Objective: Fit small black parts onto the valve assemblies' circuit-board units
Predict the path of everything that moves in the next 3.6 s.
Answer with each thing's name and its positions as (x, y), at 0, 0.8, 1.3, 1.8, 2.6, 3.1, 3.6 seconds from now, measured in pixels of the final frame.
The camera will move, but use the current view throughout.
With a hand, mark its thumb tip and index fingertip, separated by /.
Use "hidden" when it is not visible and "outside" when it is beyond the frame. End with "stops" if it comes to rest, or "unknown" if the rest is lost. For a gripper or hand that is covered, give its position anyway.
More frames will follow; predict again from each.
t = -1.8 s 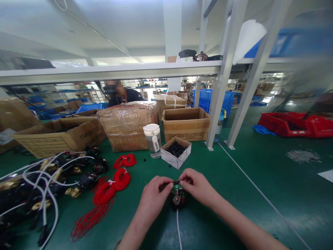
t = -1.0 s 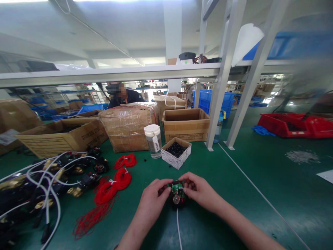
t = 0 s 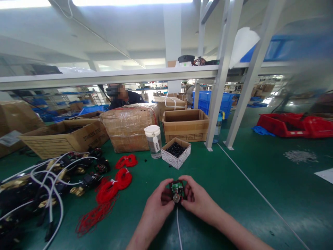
small black part: hidden hidden hidden (178, 170) (181, 190) (180, 194) (177, 194)
right hand: (184, 204)/(178, 182) (187, 168)/(184, 161) (175, 154)/(175, 152) (178, 170)/(180, 167) (181, 193)/(185, 190) (179, 194)/(183, 195) (177, 192)/(180, 196)

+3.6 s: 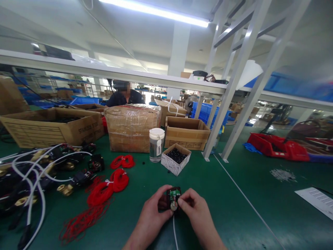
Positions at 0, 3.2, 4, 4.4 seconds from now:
black valve assembly with circuit board and white cable: (174, 199) hidden hidden (246, 171)
black valve assembly with circuit board and white cable: hidden outside hidden (104, 179)
left hand: (173, 213)/(172, 189) outside unknown
right hand: (179, 199)/(181, 204) (211, 190)/(211, 180) (132, 237)/(135, 200) (168, 229)/(166, 233)

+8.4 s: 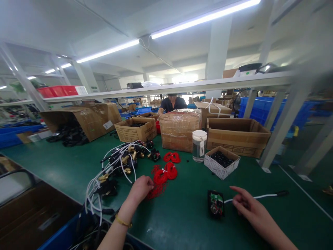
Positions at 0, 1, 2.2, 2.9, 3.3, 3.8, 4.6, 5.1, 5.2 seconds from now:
thin red sealing ring: (154, 187) (158, 174) (210, 184) (220, 207) (225, 220) (222, 218) (222, 234) (216, 196) (215, 196)
left hand: (150, 187)/(152, 187) (157, 171)/(155, 173) (208, 184)/(206, 183) (207, 198)/(233, 207) (195, 195)/(218, 193) (201, 196)/(221, 201) (222, 235)/(221, 238) (211, 196)/(212, 197) (211, 196)/(212, 198)
right hand: (234, 199)/(231, 189) (234, 200)/(230, 188) (212, 188)/(209, 184) (224, 201)/(221, 197) (233, 219)/(228, 218) (231, 216)/(227, 216) (232, 243)/(229, 242) (221, 199)/(222, 202) (221, 198)/(222, 201)

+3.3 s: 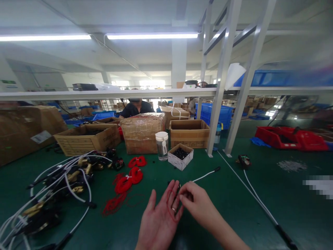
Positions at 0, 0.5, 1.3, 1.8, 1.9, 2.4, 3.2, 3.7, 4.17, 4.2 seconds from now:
thin red sealing ring: (178, 201) (176, 200) (178, 213) (174, 185) (173, 185) (174, 182) stops
left hand: (155, 189)/(173, 181) (160, 189)/(176, 187) (177, 214)/(177, 217) (170, 187)/(171, 187) (170, 186)/(171, 188) (171, 182)/(172, 184) stops
right hand: (184, 197)/(180, 198) (182, 196)/(180, 197) (185, 217)/(183, 217) (178, 186)/(179, 188) (177, 186)/(178, 188) (178, 182)/(178, 184) stops

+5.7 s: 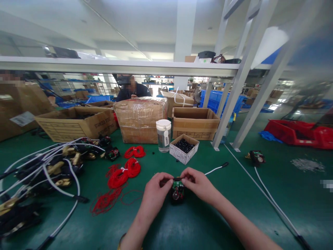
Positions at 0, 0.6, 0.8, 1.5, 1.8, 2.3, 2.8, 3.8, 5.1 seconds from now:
left hand: (172, 180)/(173, 181) (170, 188)/(172, 179) (169, 187)/(171, 178) (170, 189)/(171, 179) (171, 196)/(171, 179) (175, 200)/(172, 179) (175, 201)/(172, 181) (163, 209)/(170, 181) (164, 209)/(170, 180)
right hand: (182, 181)/(181, 180) (187, 192)/(180, 180) (187, 195)/(179, 180) (186, 195)/(179, 179) (185, 198)/(179, 179) (185, 201)/(179, 178) (184, 202)/(179, 179) unknown

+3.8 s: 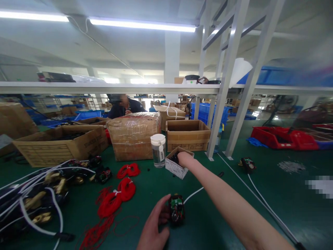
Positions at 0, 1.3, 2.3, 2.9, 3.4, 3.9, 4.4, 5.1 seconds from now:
small black part: hidden (191, 194) (185, 209) (185, 210) hidden hidden hidden hidden
left hand: (163, 234)/(169, 199) (164, 234)/(169, 197) (178, 222)/(179, 196) (179, 222)/(180, 198) stops

